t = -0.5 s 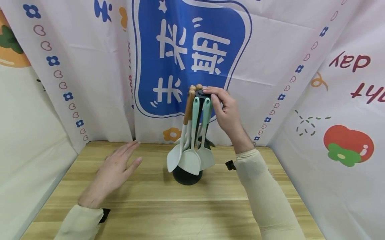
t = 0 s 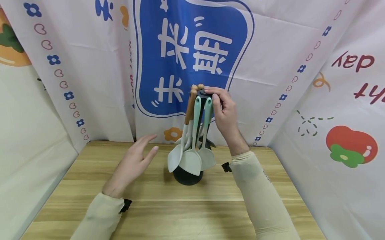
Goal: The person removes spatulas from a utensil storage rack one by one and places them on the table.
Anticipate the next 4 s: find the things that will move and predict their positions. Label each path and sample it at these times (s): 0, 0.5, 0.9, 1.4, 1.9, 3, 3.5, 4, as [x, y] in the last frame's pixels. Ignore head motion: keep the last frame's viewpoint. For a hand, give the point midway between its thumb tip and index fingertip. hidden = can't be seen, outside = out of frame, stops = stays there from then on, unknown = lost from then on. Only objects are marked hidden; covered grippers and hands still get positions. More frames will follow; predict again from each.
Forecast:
large white spatula with wooden handle: [185, 130] [185, 130] [185, 130] [185, 131] [185, 131] [167, 129] [152, 129] [136, 131]
left hand: [152, 141] [166, 135] [174, 134] [181, 135] [181, 134] [165, 132] [150, 131] [134, 133]

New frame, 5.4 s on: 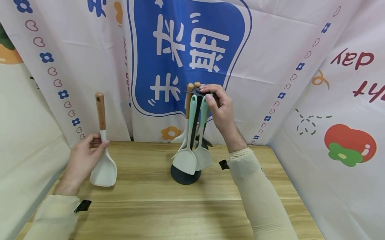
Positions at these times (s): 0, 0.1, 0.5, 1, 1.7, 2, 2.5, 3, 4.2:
large white spatula with wooden handle: [103, 137] [103, 139] [101, 145] [98, 156] [95, 164] [94, 166] [93, 170] [93, 171] [93, 174]
left hand: [102, 140] [102, 141] [98, 146] [94, 153] [91, 162] [91, 165] [91, 170] [90, 173] [97, 160]

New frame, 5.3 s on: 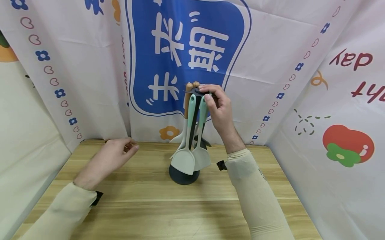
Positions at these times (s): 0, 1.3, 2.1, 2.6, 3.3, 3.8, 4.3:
gray spatula with mint handle: [188, 135] [188, 135] [188, 135] [188, 135] [180, 136] [165, 137] [148, 138]
left hand: [134, 146] [172, 144] [185, 142] [184, 143] [177, 144] [162, 146] [145, 147]

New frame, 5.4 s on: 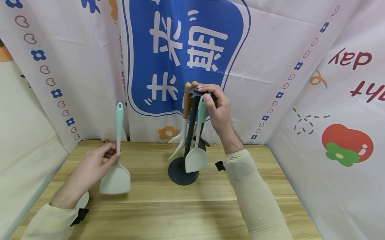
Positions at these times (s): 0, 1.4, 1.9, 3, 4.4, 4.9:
gray spatula with mint handle: [119, 147] [112, 166] [110, 167] [109, 172] hidden [109, 174]
left hand: [116, 154] [108, 168] [106, 171] [105, 173] unknown

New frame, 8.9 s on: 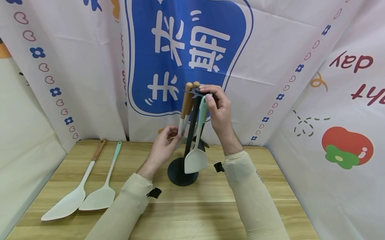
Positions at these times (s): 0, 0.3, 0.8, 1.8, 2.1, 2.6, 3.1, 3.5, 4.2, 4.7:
white square spatula with wooden handle: [181, 124] [179, 123] [170, 120] [164, 126] [162, 128] [156, 136] [150, 145] [145, 151] [136, 159] [132, 161]
left hand: [175, 132] [173, 131] [166, 127] [161, 131] [158, 133] [152, 141] [147, 150] [142, 155] [133, 161] [129, 162]

